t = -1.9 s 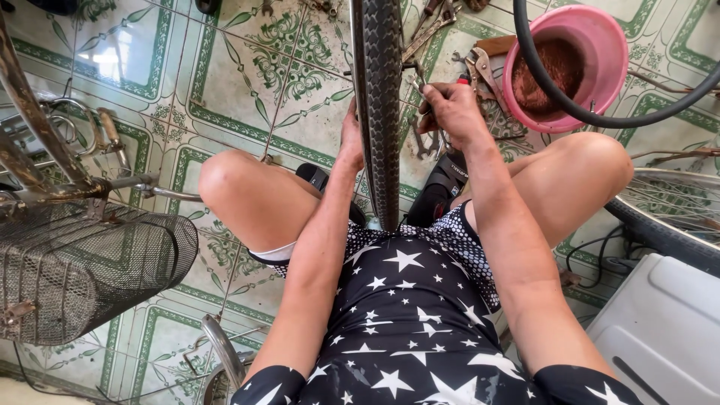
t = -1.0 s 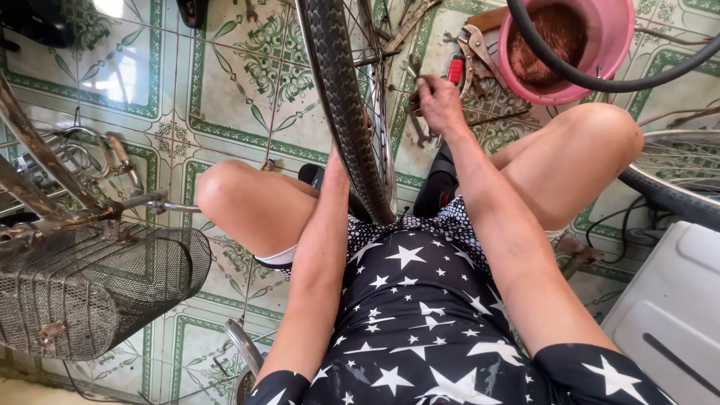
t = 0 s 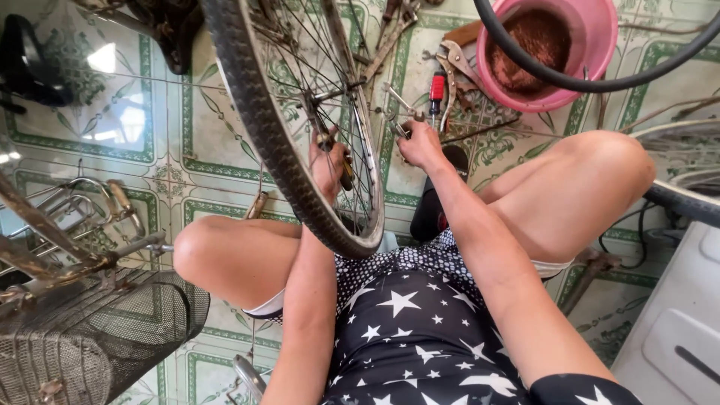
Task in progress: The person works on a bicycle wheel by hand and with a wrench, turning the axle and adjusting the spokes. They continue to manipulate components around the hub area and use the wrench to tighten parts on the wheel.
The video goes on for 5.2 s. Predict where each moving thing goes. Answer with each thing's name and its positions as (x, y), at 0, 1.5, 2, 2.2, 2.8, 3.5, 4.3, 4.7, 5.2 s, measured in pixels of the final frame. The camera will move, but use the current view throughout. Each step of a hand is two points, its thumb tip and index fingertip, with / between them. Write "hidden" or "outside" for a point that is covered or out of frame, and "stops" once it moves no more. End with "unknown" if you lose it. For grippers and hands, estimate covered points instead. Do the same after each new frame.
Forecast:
bicycle wheel: (309, 96) (288, 108) (291, 104) (292, 99) (299, 95) (300, 99) stops
small dark metal wrench: (399, 128) hidden (395, 139) (399, 124) (370, 109) (367, 110) (366, 104) (363, 94) (358, 81)
right hand: (399, 136)/(402, 125) (409, 138)/(414, 131) (401, 148)/(408, 142) (397, 129)/(402, 123) (366, 117)/(360, 103) (362, 117)/(360, 106) (362, 114)/(356, 96) (360, 97)/(346, 82) (361, 89)/(342, 69)

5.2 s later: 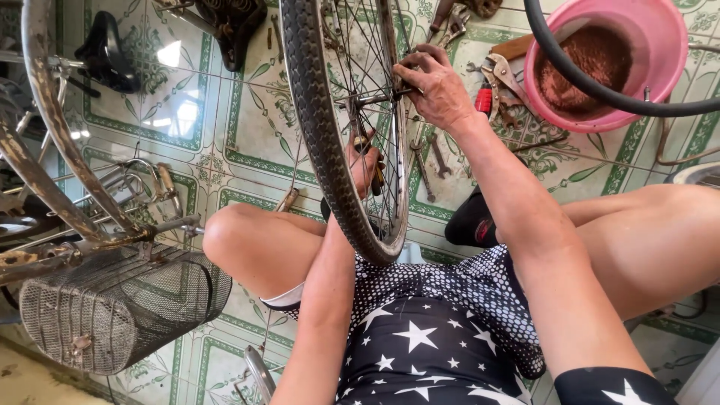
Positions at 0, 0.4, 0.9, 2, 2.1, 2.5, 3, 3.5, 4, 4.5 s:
bicycle wheel: (351, 99) (352, 100) (384, 100) (390, 108) (389, 109) (391, 107) (386, 108) (370, 115) (363, 151) (359, 142)
small dark metal wrench: (407, 81) (413, 76) (424, 118) (420, 115) (419, 114) (422, 112) (416, 118) (418, 126) hidden hidden
left hand: (374, 151)/(361, 128) (377, 148)/(362, 129) (377, 138)/(384, 130) (392, 147)/(384, 127) (384, 146)/(386, 131) (385, 145)/(386, 129) (376, 138)/(393, 139) (374, 150)/(375, 140) (379, 142)/(366, 127) (386, 152)/(373, 133)
right hand: (410, 90)/(393, 68) (422, 90)/(420, 74) (423, 122)/(428, 137) (428, 117)/(435, 138) (428, 118)/(437, 140) (428, 118)/(436, 139) (419, 129)/(422, 136) (412, 129)/(413, 124) unknown

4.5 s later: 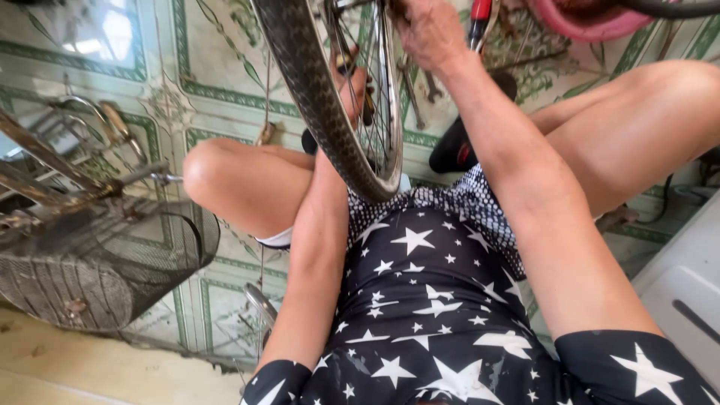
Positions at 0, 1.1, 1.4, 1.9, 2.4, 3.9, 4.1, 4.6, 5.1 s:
bicycle wheel: (335, 56) (343, 13) (340, 16) (358, 16) (365, 20) (358, 14) (354, 12) (354, 8) (375, 8)
small dark metal wrench: hidden outside (421, 32) (407, 35) (412, 31) (402, 38) (402, 32) (407, 37) (415, 19)
left hand: (368, 67)/(351, 44) (361, 78)/(359, 60) (357, 69)/(364, 56) (354, 57)/(361, 41) (361, 63)/(355, 44) (357, 59)/(371, 65) (356, 56)/(368, 66) (368, 63)/(368, 76) (367, 52)/(384, 55)

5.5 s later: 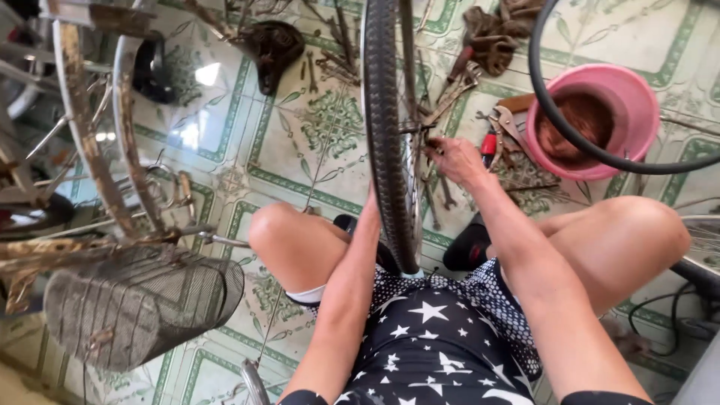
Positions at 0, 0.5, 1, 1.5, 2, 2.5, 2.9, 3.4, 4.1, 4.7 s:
small dark metal wrench: (431, 143) (434, 151) (431, 146) (431, 134) (426, 126) (433, 135) (445, 137) (434, 124) (433, 126) (424, 119)
left hand: (394, 161)/(403, 165) (388, 166)/(387, 173) (381, 177)/(389, 156) (385, 176)/(389, 157) (380, 175)/(390, 151) (388, 175)/(393, 166) (384, 160)/(396, 165) (394, 162)/(399, 153) (394, 164)/(398, 155) (387, 161)/(398, 166)
right hand: (430, 150)/(431, 143) (431, 161)/(435, 147) (425, 152)/(424, 137) (425, 137)/(421, 130) (422, 130)/(417, 114) (433, 142)/(431, 133) (452, 142)/(453, 147) (453, 126)/(459, 128) (444, 119)/(451, 127) (432, 125)/(441, 133)

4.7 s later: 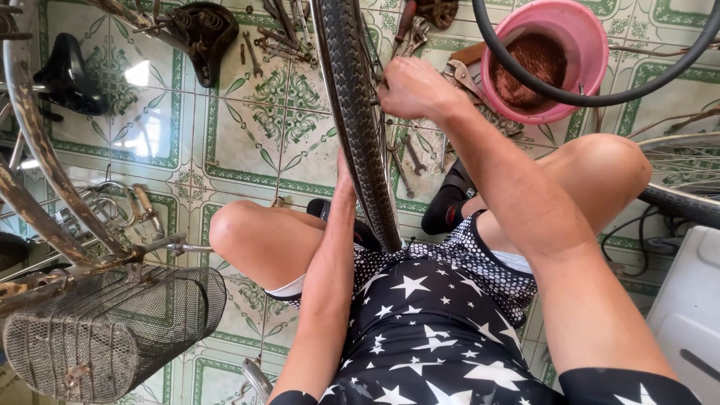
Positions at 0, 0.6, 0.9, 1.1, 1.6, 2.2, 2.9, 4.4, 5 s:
bicycle wheel: (357, 104) (352, 104) (354, 104) (351, 105) (345, 104) (337, 103) (330, 97) (325, 104) (352, 101)
small dark metal wrench: (380, 85) (396, 118) (396, 110) (398, 129) (395, 120) (388, 109) (382, 100) (385, 90) (395, 118)
left hand: (353, 137)/(365, 140) (354, 138)/(363, 138) (352, 138)/(364, 140) (353, 138)/(362, 138) (359, 147)/(359, 143) (361, 149)/(355, 139) (357, 147)/(341, 130) (355, 150)/(341, 133) (352, 135)/(359, 130)
right hand: (390, 91)/(401, 99) (398, 125)/(395, 108) (396, 120)/(393, 101) (398, 139)/(394, 114) (391, 126)/(392, 107) (389, 121)/(385, 105) (380, 104)/(378, 96) (387, 95)/(382, 83) (398, 120)/(400, 132)

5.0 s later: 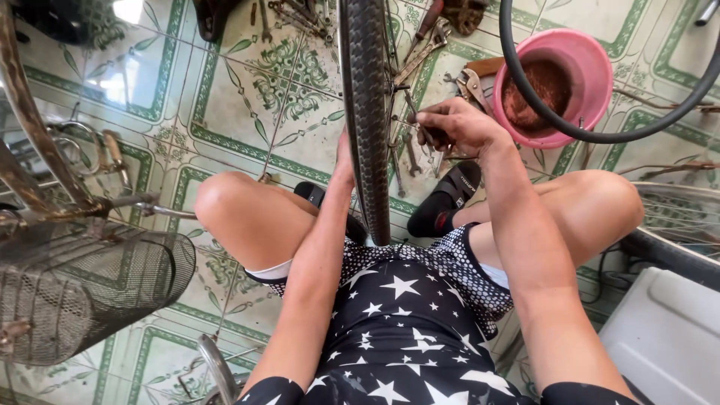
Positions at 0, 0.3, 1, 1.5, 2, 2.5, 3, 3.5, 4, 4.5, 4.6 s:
bicycle wheel: (368, 92) (374, 96) (371, 97) (364, 88) (369, 84) (356, 100) (348, 95) stops
small dark metal wrench: (415, 116) (412, 110) (411, 109) (400, 118) (407, 116) (398, 122) (398, 113) (399, 106) (398, 96) stops
left hand: (363, 127)/(370, 123) (381, 137)/(364, 116) (366, 123)/(374, 119) (357, 127)/(370, 132) (360, 120)/(372, 125) (363, 142)/(360, 143) (368, 146)/(364, 132) (364, 148)/(355, 136) (366, 148)/(351, 129) (367, 145)/(357, 127) (367, 147)/(358, 128)
right hand: (418, 118)/(417, 130) (416, 102)/(409, 114) (404, 97)/(401, 113) (396, 108)/(391, 121) (405, 110)/(401, 114) (394, 122)/(396, 115) (398, 125)/(396, 105) (396, 112)/(395, 101) (397, 102)/(393, 81) (399, 93)/(394, 73) (401, 96)/(395, 75)

